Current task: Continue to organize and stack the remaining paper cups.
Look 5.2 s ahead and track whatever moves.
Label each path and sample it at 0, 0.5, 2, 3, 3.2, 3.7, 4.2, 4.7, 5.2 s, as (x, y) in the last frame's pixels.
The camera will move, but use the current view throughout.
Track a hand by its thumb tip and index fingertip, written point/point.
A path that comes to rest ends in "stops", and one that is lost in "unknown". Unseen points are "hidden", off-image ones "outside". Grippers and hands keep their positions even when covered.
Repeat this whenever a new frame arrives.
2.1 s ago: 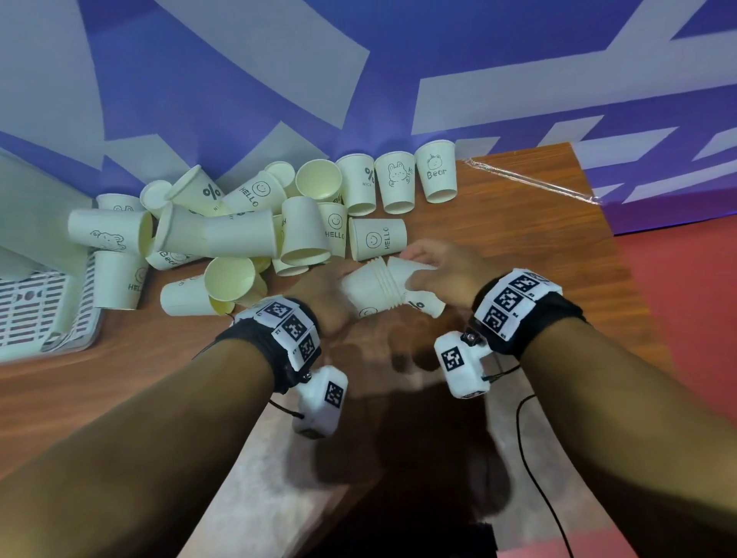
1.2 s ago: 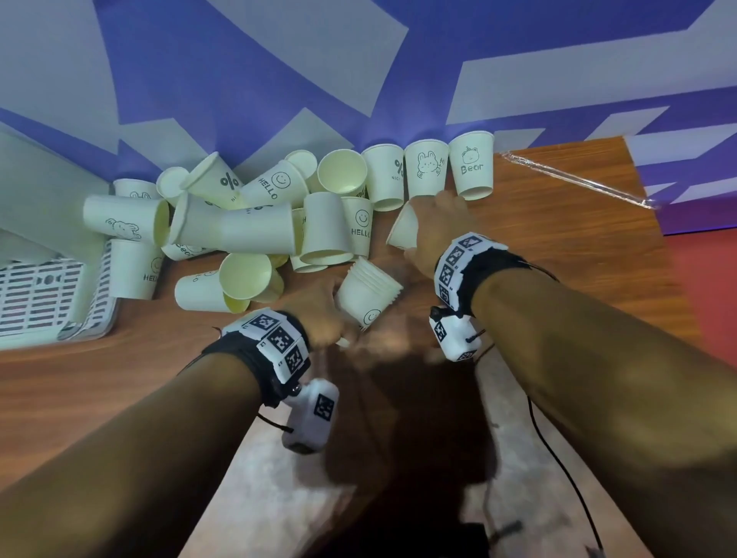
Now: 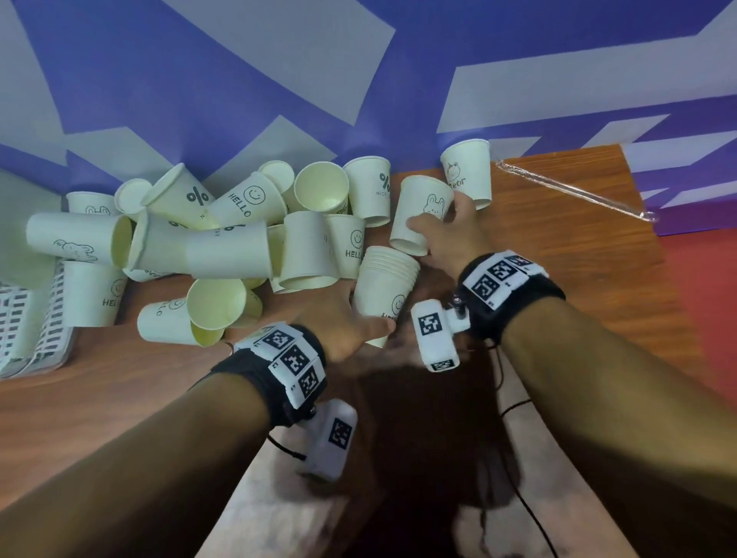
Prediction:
stack of paper cups with smiley print: (383, 288) (407, 276) (338, 312) (339, 267) (345, 278) (256, 314) (29, 375) (6, 353) (60, 314)
paper cup with percent sign: (368, 190) (368, 190) (368, 190) (378, 187) (406, 204) (264, 210) hidden hidden hidden
white paper cup: (309, 250) (309, 250) (403, 254) hidden hidden hidden hidden hidden hidden
left hand: (397, 323)/(372, 301) (429, 308)/(398, 296) (349, 372)/(318, 319) (350, 305)/(328, 282) (353, 327)/(332, 293) (247, 406)/(230, 321) (2, 456)/(3, 386) outside (25, 377)/(30, 319)
right hand: (403, 221)/(435, 198) (451, 190)/(462, 186) (396, 239)/(415, 221) (371, 215)/(390, 219) (392, 222)/(398, 227) (251, 268)/(257, 265) (74, 304)/(94, 316) (75, 301)/(104, 251) (128, 282)/(131, 226)

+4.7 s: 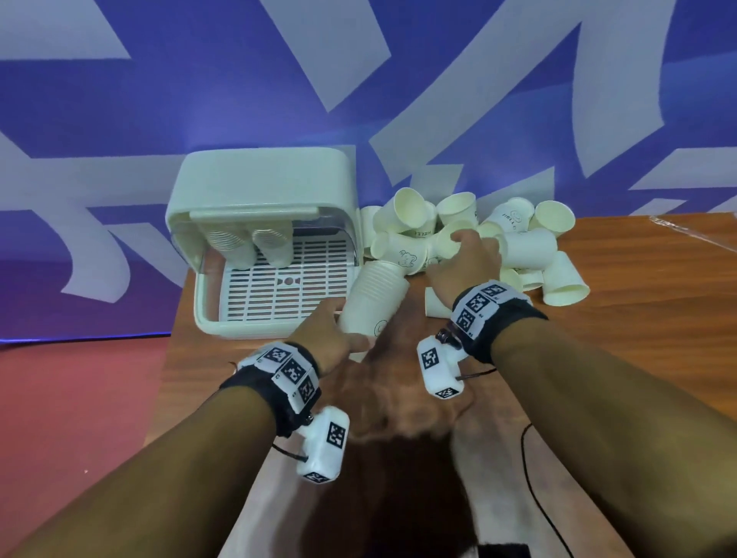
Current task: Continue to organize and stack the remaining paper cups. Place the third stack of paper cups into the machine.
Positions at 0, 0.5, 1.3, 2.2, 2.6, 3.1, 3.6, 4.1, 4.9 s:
stack of paper cups with smiley print: (373, 300) (402, 278) (305, 278) (313, 241) (314, 248) stops
stack of paper cups with HELLO print: hidden hidden hidden hidden hidden hidden hidden (457, 330) (439, 350)
HELLO smiley paper cup: (381, 278) (381, 278) (381, 278) (381, 278) (381, 278) (391, 278) (408, 324) hidden hidden
white paper cup with small print: (436, 303) (436, 303) (436, 303) (436, 303) (438, 306) (439, 310) (469, 311) hidden hidden
left hand: (372, 341)/(352, 306) (401, 314)/(380, 280) (297, 327)/(289, 273) (300, 287)/(304, 252) (362, 304)/(371, 295) (407, 317)/(392, 299) (410, 347)/(391, 308) (465, 351)/(456, 323) (453, 375)/(439, 338)
right hand: (435, 266)/(454, 236) (452, 261)/(456, 225) (319, 265)/(325, 254) (308, 254)/(330, 247) (409, 291)/(405, 283) (463, 320)/(447, 286) (484, 329)/(471, 287) (493, 321)/(486, 271) (450, 335)/(450, 317)

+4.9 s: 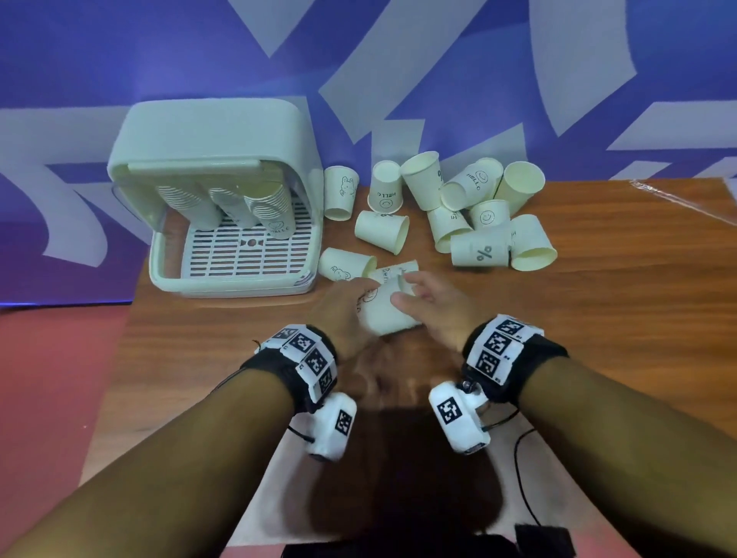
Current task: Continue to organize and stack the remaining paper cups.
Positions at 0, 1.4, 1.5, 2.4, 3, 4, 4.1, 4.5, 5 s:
stack of paper cups with HELLO print: (383, 308) (400, 352) (389, 356) (360, 315) (331, 297) (376, 268) (378, 269) (360, 270) (294, 251)
paper cup with animal drawing: (347, 266) (347, 266) (347, 266) (347, 266) (362, 268) hidden hidden hidden hidden
paper cup with Bear print: (395, 273) (412, 448) (406, 440) hidden hidden hidden hidden hidden hidden
paper cup with percent sign: (381, 231) (381, 231) (381, 231) (381, 231) (381, 231) (380, 219) (383, 226) (403, 240) (344, 241)
left hand: (394, 332)/(386, 297) (381, 367)/(392, 335) (366, 372)/(379, 338) (355, 344)/(348, 304) (336, 322)/(317, 285) (369, 296)/(357, 263) (371, 298)/(361, 266) (352, 304)/(342, 270) (286, 289)/(284, 243)
right hand: (393, 293)/(400, 277) (409, 477)/(424, 390) (398, 478)/(415, 404) (388, 282)/(399, 250) (372, 271)/(387, 249) (393, 235)/(393, 203) (397, 240)/(397, 209) (418, 245)/(420, 225) (352, 235)/(333, 206)

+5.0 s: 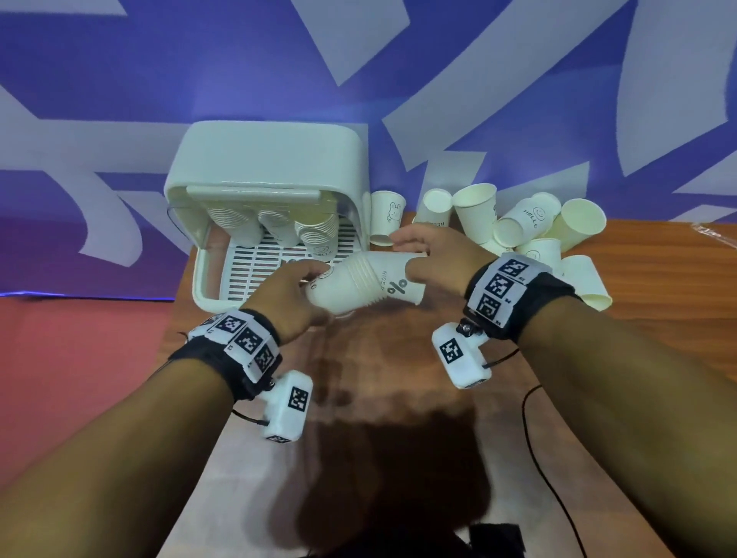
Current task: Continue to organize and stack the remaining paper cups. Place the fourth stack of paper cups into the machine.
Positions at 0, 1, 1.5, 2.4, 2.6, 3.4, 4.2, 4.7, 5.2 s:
stack of paper cups with HELLO print: (346, 284) (364, 282) (347, 292) (380, 329) (378, 334) (470, 311) (461, 318) (318, 261) (229, 242)
paper cup with rabbit drawing: (386, 216) (386, 241) (384, 249) (430, 332) (427, 336) hidden hidden hidden hidden
white paper cup: (586, 282) (586, 282) (586, 282) (586, 282) (586, 282) (571, 267) hidden hidden hidden
left hand: (334, 325)/(335, 276) (355, 302)/(349, 271) (340, 321)/(330, 285) (376, 366)/(373, 324) (370, 374)/(369, 329) (470, 344)/(471, 302) (436, 346)/(451, 299) (281, 302)/(282, 255) (221, 271)/(202, 228)
right hand: (409, 274)/(389, 240) (410, 229)/(410, 234) (394, 257)/(393, 229) (448, 362)/(453, 292) (443, 353)/(431, 320) (570, 271)/(590, 252) (509, 283)/(488, 290) (324, 270)/(329, 249) (222, 251)/(221, 244)

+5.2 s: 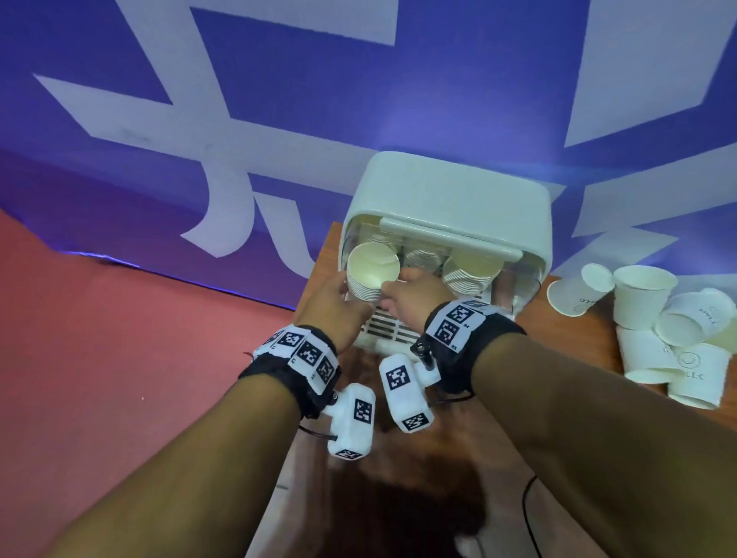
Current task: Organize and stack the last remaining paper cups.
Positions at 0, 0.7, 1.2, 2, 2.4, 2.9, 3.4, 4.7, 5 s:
stack of paper cups with HELLO print: (372, 272) (356, 275) stops
stack of paper cups with HI animal print: hidden hidden hidden (672, 413) (710, 422) (711, 391) (698, 377) (629, 359) (667, 353)
HELLO smiley paper cup: (699, 375) (699, 375) (699, 375) outside outside (727, 364) hidden hidden hidden
HELLO smiley paper cup: (694, 318) (694, 318) (694, 318) (694, 318) (694, 318) (694, 318) (694, 318) (688, 343) hidden
left hand: (381, 306)/(377, 260) (531, 368)/(514, 360) (672, 386)/(629, 336) (674, 434)/(646, 385) (714, 454)/(690, 418) (725, 421)/(702, 397) (705, 409)/(682, 372) (624, 392)/(618, 360) (672, 394)/(652, 349)
right hand: (380, 285)/(377, 276) (537, 361)/(539, 355) outside outside/(729, 387) outside/(733, 377) outside outside (710, 338)/(694, 355) (727, 343)/(705, 339)

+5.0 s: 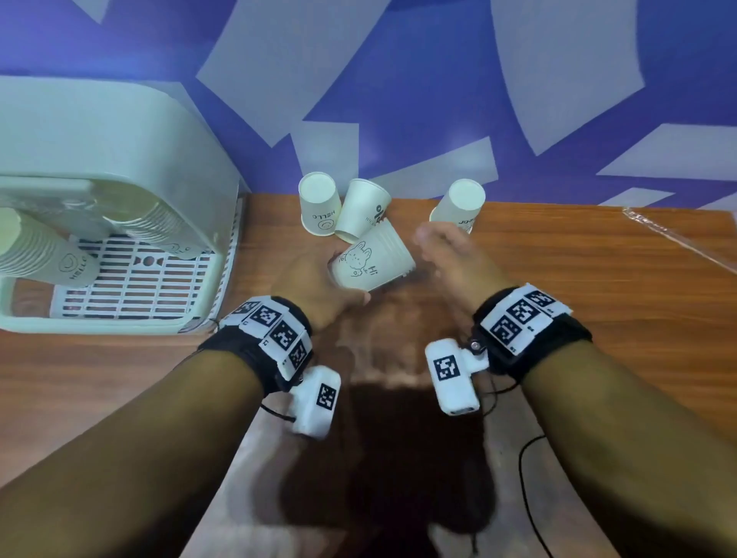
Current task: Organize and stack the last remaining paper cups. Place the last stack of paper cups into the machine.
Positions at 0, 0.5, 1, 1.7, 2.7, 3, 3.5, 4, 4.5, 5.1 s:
stack of paper cups with HI animal print: (372, 258) (328, 264) (321, 275) (306, 267) (288, 274) (272, 267) (275, 268) (234, 331) (71, 301) (79, 230)
paper cup with Bear print: (458, 206) (437, 205) (380, 271) hidden hidden hidden hidden hidden hidden hidden
paper cup with percent sign: (362, 209) (362, 209) (362, 209) (348, 225) hidden hidden hidden hidden hidden hidden
HELLO smiley paper cup: (319, 204) (319, 204) (319, 204) (319, 204) (319, 204) (318, 200) (337, 237) hidden hidden hidden
left hand: (374, 301)/(363, 257) (328, 307)/(317, 268) (315, 317)/(315, 265) (299, 309)/(293, 270) (294, 315)/(270, 293) (283, 304)/(263, 292) (270, 316)/(255, 272) (209, 375)/(208, 319) (49, 367)/(49, 304) outside
right hand: (412, 234)/(410, 234) (427, 205)/(456, 195) (374, 279)/(363, 225) (332, 220)/(326, 184) (333, 214)/(351, 190) (311, 223)/(327, 189) (331, 247)/(326, 210) (238, 336)/(224, 243) (110, 307)/(122, 282) (70, 245)/(110, 235)

